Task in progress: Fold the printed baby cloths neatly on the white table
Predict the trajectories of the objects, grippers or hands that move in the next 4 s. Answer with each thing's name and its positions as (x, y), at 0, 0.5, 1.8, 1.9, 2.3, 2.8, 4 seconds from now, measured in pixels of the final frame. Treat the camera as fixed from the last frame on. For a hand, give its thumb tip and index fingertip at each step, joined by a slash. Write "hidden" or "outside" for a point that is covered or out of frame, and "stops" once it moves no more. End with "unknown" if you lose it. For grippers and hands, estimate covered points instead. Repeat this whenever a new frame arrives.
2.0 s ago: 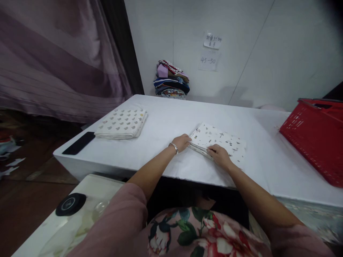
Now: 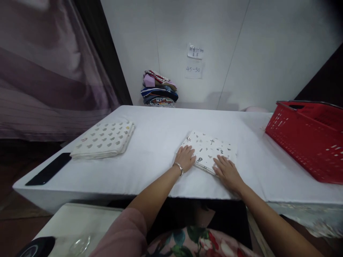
left hand: (195, 156)/(195, 151) (196, 149)/(191, 142) (199, 140)/(193, 134) (199, 141)/(193, 134) (198, 141)/(193, 134) (187, 143)/(183, 143) (199, 164)/(200, 161)
right hand: (215, 167)/(213, 159) (214, 168)/(213, 161) (213, 148)/(215, 143) (217, 147)/(221, 143) (218, 148)/(221, 143) (227, 162)/(231, 155) (223, 165)/(218, 161)

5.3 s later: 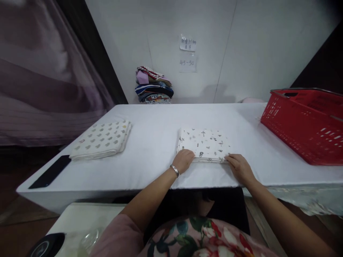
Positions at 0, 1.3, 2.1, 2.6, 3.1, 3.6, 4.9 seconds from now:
folded white cloth with small mixed prints: (204, 144) (203, 145) (206, 150) (207, 150) (205, 149) (200, 148) (199, 151)
left hand: (194, 157)/(195, 157) (184, 148)/(180, 140) (195, 166)/(192, 158) (184, 146)/(185, 142) (186, 139)/(183, 137) (181, 149)/(177, 148) (184, 151)/(186, 151)
right hand: (229, 161)/(224, 158) (225, 157)/(224, 151) unknown

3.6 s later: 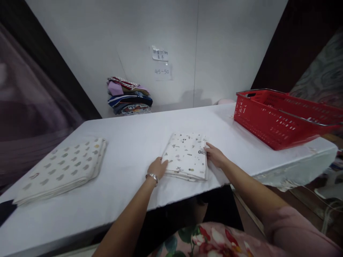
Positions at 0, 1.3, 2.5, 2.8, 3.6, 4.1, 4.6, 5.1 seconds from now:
folded white cloth with small mixed prints: (186, 155) (185, 159) (174, 161) (174, 162) (174, 156) (175, 161) (179, 158) (184, 152)
left hand: (167, 161)/(163, 160) (171, 162)/(172, 162) (177, 177)/(176, 164) (181, 194)/(184, 174) (170, 173)/(174, 155) (175, 190)/(184, 178) (162, 164)/(157, 159) (172, 164)/(170, 160)
right hand: (204, 149)/(205, 143) (202, 158)/(202, 159) (197, 165)/(198, 161) (195, 164)/(193, 162) (197, 165)/(193, 167) (193, 161)/(188, 165) (191, 155)/(190, 151) (208, 148)/(204, 151)

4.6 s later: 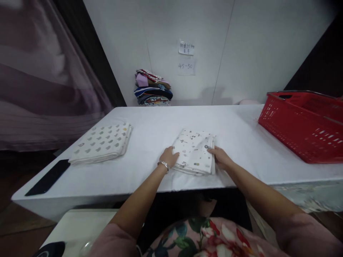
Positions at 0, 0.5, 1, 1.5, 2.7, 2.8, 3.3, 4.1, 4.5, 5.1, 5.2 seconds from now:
folded white cloth with small mixed prints: (195, 151) (200, 145) stops
left hand: (178, 152)/(173, 148) (188, 154)/(186, 150) (221, 160)/(219, 158) (221, 151)/(221, 153) (221, 157)/(221, 156) (221, 157)/(221, 156) (220, 154)/(220, 155) (222, 158)/(222, 156) (223, 162)/(222, 157) (220, 155)/(218, 155) (220, 156)/(218, 154)
right hand: (207, 149)/(206, 146) (226, 146)/(220, 148) (228, 157)/(226, 152) (227, 157)/(228, 156) (228, 158)/(228, 155) (228, 158)/(229, 156) (226, 155)/(227, 157) (227, 159)/(226, 161) (227, 159)/(226, 161) (223, 160)/(226, 161) (223, 160)/(225, 161)

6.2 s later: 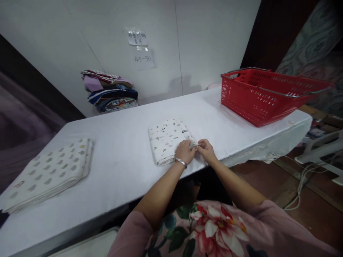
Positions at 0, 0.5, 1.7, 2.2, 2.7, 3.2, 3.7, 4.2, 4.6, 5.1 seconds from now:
left hand: (194, 148)/(192, 144) (190, 145)/(189, 142) (193, 148)/(190, 142) (187, 144)/(187, 138) (186, 145)/(187, 138) (186, 145)/(187, 138) (187, 145)/(187, 139) (188, 148)/(191, 142) (190, 151)/(189, 146) (159, 155)/(156, 151)
right hand: (197, 147)/(198, 143) (200, 145)/(199, 143) (194, 144)/(196, 145) (193, 146)/(196, 147) (193, 147)/(194, 145) (191, 148)/(193, 147) (192, 145)/(193, 143) (195, 144)/(194, 137) stops

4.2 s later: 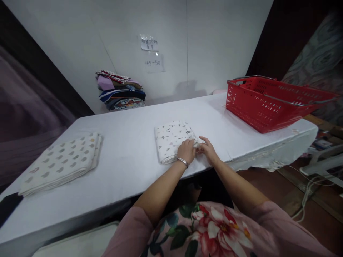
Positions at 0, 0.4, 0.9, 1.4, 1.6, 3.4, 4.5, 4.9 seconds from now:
left hand: (193, 148)/(195, 143) (194, 151)/(193, 147) (164, 153)/(161, 149) (163, 155)/(159, 147) (167, 153)/(164, 146) (156, 143)/(151, 146) (166, 130)/(165, 129) (167, 130)/(167, 129)
right hand: (199, 145)/(199, 138) (196, 142)/(198, 139) (197, 144)/(198, 141) (197, 149)/(199, 144) (197, 151)/(199, 144) (193, 125)/(195, 122) (186, 127)/(186, 127) (184, 129)/(185, 129)

